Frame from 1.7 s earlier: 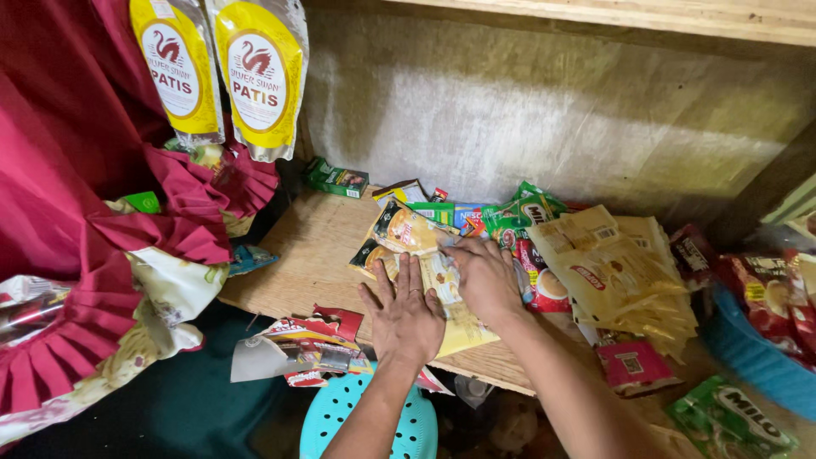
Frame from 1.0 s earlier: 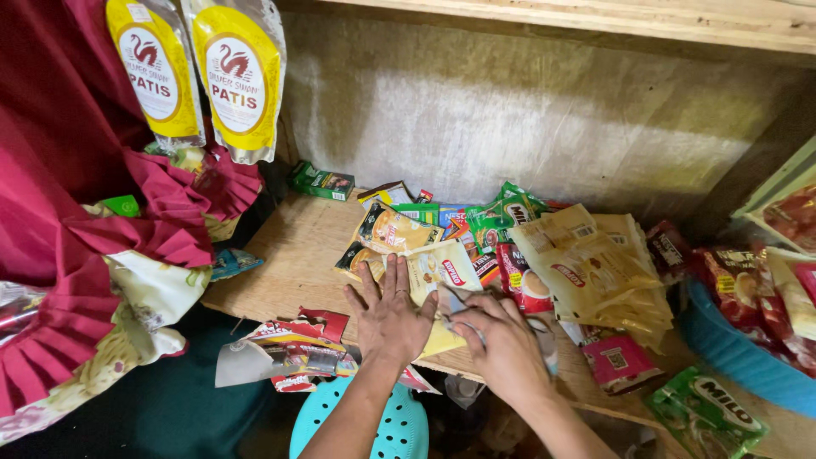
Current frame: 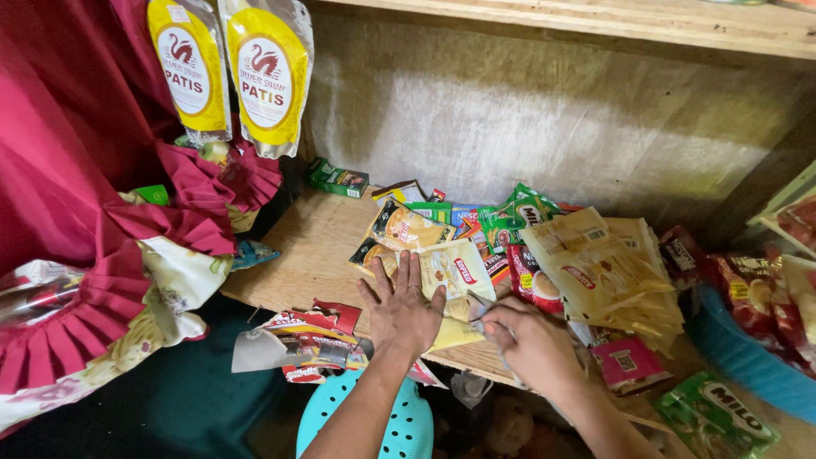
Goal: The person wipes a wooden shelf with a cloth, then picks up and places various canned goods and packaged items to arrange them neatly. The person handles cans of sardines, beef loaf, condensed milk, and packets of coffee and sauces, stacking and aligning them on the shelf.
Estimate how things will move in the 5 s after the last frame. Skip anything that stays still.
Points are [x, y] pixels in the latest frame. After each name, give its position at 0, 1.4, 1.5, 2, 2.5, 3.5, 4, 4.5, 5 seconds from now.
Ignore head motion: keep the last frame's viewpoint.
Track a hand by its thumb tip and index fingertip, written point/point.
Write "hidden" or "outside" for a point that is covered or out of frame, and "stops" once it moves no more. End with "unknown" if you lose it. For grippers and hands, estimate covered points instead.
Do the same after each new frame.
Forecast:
grey cleaning cloth: [485, 310] [535, 305] [529, 308] [503, 322] [538, 326] [449, 279] [507, 326] [536, 305] [569, 337]
cream Kopiko Blanca coffee packet: [453, 283] [447, 294] [447, 294] [443, 280] [449, 287] [468, 320] [455, 312] [451, 308] [429, 304]
left hand: [440, 291]/[409, 254] [523, 311]/[514, 287] [487, 297]/[503, 283] [428, 285]/[387, 233] [481, 385]/[464, 306] [418, 305]/[403, 272] [417, 304]/[406, 260] [408, 304]/[396, 257] [488, 320]/[475, 276]
right hand: [486, 328]/[483, 322] [551, 302]/[539, 294] [544, 305]/[532, 296] [443, 355]/[421, 348] [544, 319]/[539, 300] [446, 302]/[441, 282] [458, 319]/[445, 302] [548, 317]/[543, 311] [498, 324]/[489, 295]

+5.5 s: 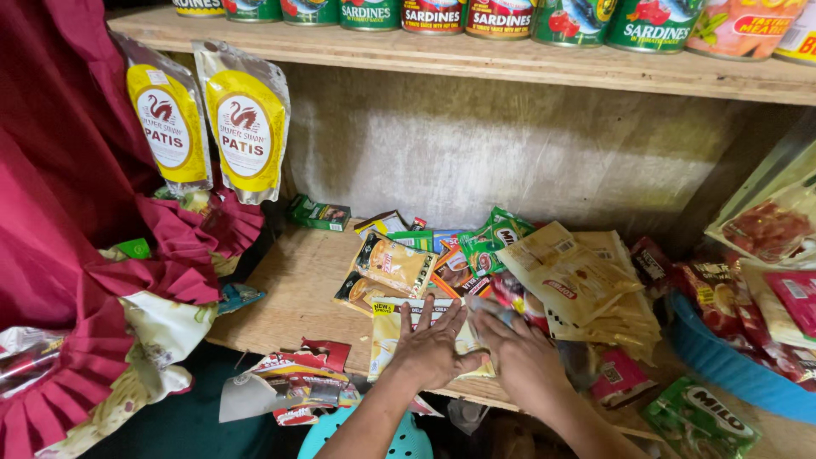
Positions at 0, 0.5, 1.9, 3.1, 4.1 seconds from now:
grey cleaning cloth: [561, 353] [580, 366] [480, 249] stops
cream Kopiko Blanca coffee packet: [421, 337] [427, 339] [440, 335] [465, 338] [459, 347]
stack of tan Kopiko coffee packets: [567, 275] [567, 275] [597, 274] [588, 278] [588, 278]
left hand: [489, 362]/[460, 308] [489, 364]/[458, 306] [395, 312]/[372, 303] [407, 292]/[418, 294] [420, 303]/[423, 304]
right hand: [501, 359]/[476, 316] [529, 373]/[500, 329] [535, 252]/[545, 237] [522, 309]/[520, 313] [588, 320]/[579, 301]

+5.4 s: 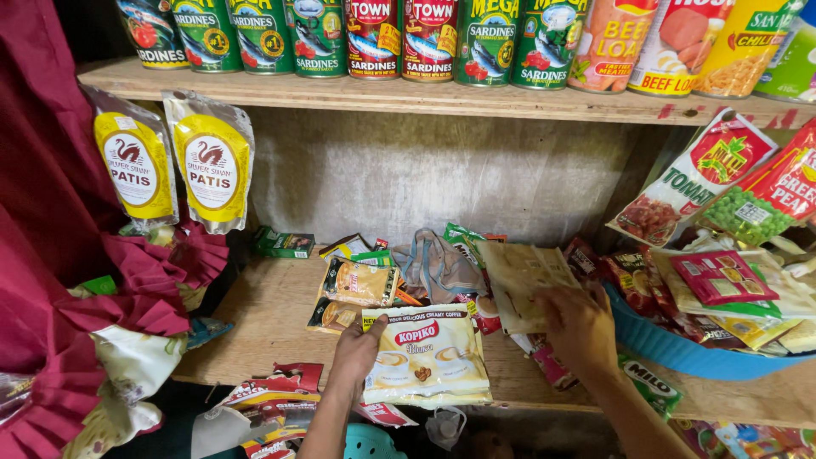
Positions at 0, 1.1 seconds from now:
right hand: [541, 299]/[538, 291] [519, 334]/[521, 291]

